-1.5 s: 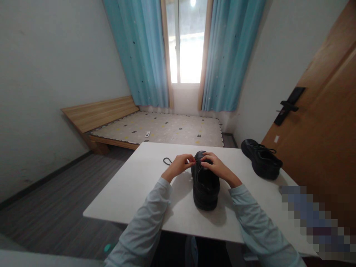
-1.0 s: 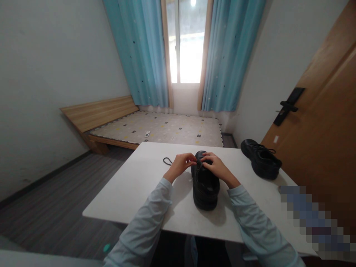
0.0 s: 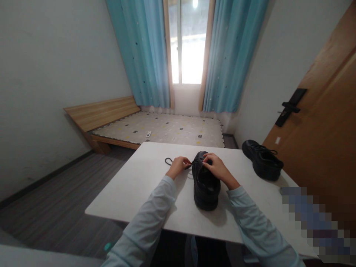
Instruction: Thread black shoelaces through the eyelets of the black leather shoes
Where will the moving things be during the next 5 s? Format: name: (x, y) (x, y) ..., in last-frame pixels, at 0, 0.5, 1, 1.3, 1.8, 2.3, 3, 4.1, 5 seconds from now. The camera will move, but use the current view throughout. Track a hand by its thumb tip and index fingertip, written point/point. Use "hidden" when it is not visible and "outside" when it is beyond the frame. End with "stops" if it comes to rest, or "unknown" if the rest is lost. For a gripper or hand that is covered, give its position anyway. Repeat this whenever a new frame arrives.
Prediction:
black shoelace: (190, 165) (195, 157) (205, 157) (212, 156) (215, 159) (218, 159) (220, 159) (213, 161) (214, 164)
left hand: (190, 165)/(191, 165) (188, 156)/(187, 157) (195, 156)/(192, 156) (199, 161)/(197, 160) (202, 161)/(202, 157) (206, 172)/(205, 156) (211, 173)/(217, 160) (207, 167)/(212, 166) (209, 165)/(212, 164)
right hand: (203, 163)/(203, 164) (213, 154)/(214, 156) (225, 145)/(225, 148) (233, 142)/(234, 145) (248, 140)/(249, 144) (251, 136)/(252, 138) (247, 138)/(250, 139) (214, 162)/(217, 165) (212, 161)/(212, 161)

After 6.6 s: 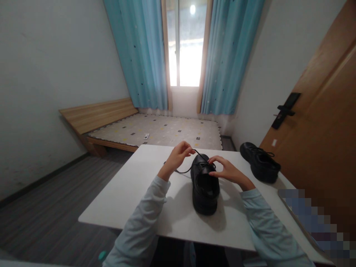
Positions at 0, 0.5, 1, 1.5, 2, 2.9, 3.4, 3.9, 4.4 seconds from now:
black shoelace: (197, 156) (196, 158) (192, 162) (192, 161) (189, 166) (196, 167) (199, 163) (204, 165) (206, 170)
left hand: (193, 148)/(190, 151) (185, 145)/(183, 148) (186, 145)/(185, 148) (176, 141)/(175, 145) (192, 157)/(192, 159) (200, 167)/(198, 168) (203, 172)/(200, 160) (203, 179)/(203, 160) (202, 179)/(202, 161)
right hand: (209, 173)/(210, 165) (209, 174)/(206, 161) (209, 175)/(204, 160) (210, 176)/(204, 161) (208, 171)/(205, 160) (201, 171)/(200, 171) (200, 169)/(200, 171) (209, 167)/(212, 171) (217, 172)/(214, 175)

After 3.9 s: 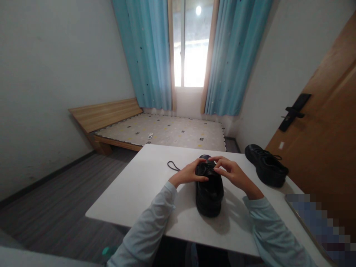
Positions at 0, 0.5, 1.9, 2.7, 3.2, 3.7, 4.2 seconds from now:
black shoelace: (210, 168) (212, 173) (201, 169) (190, 170) (190, 170) (205, 164) (214, 158)
left hand: (208, 181)/(208, 162) (207, 181)/(207, 163) (197, 162)/(198, 156) (178, 173)/(180, 171) (187, 157)/(188, 157) (206, 165)/(204, 164) (209, 170)/(211, 166)
right hand: (215, 170)/(217, 174) (224, 175)/(220, 178) (214, 172)/(212, 173) (217, 161)/(213, 162) (218, 160)/(215, 159) (210, 165)/(206, 161) (222, 155)/(222, 155)

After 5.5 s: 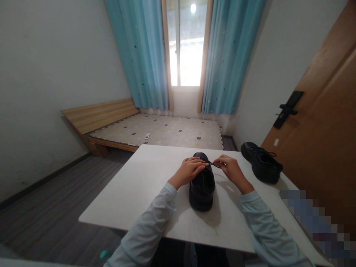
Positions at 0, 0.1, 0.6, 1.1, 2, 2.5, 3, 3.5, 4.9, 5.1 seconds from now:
black shoelace: (210, 164) (210, 164) (211, 165) (211, 165) (212, 167) (211, 167) (211, 167) (204, 160) (201, 164) (201, 164)
right hand: (214, 163)/(212, 165) (213, 163)/(211, 165) (213, 164)/(209, 165) (215, 164)/(213, 166) (211, 164)/(211, 165) (211, 164)/(210, 164) (209, 162)/(210, 161) (203, 175)/(204, 155) (212, 159)/(209, 157) (213, 161)/(210, 162)

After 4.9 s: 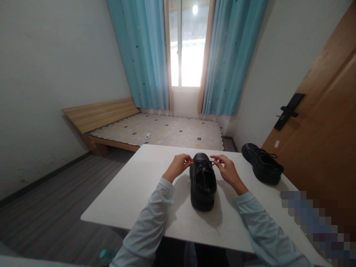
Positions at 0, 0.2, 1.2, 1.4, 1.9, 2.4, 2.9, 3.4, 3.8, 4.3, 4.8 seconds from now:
black shoelace: (202, 165) (202, 165) (195, 162) (191, 163) (196, 164) (196, 166) (197, 166) stops
left hand: (193, 163)/(193, 163) (192, 159)/(192, 160) (187, 159)/(186, 161) (188, 160)/(187, 162) (190, 162)/(197, 161) (194, 164)/(196, 165) (196, 166)/(198, 166) stops
right hand: (214, 160)/(210, 158) (214, 162)/(211, 163) (205, 169)/(205, 162) (205, 167)/(204, 168) (207, 165)/(201, 166) (206, 164)/(200, 166) (206, 163)/(200, 166) (206, 163)/(200, 165) (203, 164)/(199, 166) (203, 167)/(201, 169) (203, 166)/(202, 168)

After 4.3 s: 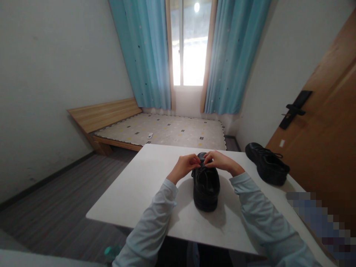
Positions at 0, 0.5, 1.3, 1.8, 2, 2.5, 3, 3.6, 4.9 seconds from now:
black shoelace: (201, 167) (202, 167) (212, 158) (219, 158) (221, 160) (221, 161) (218, 163) (215, 162) (214, 164)
left hand: (201, 167)/(200, 164) (201, 167)/(200, 164) (207, 176)/(203, 155) (206, 176)/(205, 159) (205, 176)/(205, 159) (205, 176)/(204, 160) (205, 176)/(205, 160) (209, 170)/(209, 166) (212, 170)/(212, 169)
right hand: (206, 167)/(204, 169) (207, 166)/(205, 168) (216, 154)/(217, 156) (246, 146)/(247, 149) (256, 149)/(256, 151) (254, 150)/(256, 152) (238, 150)/(238, 151) (219, 161)/(221, 165) (213, 163)/(213, 164)

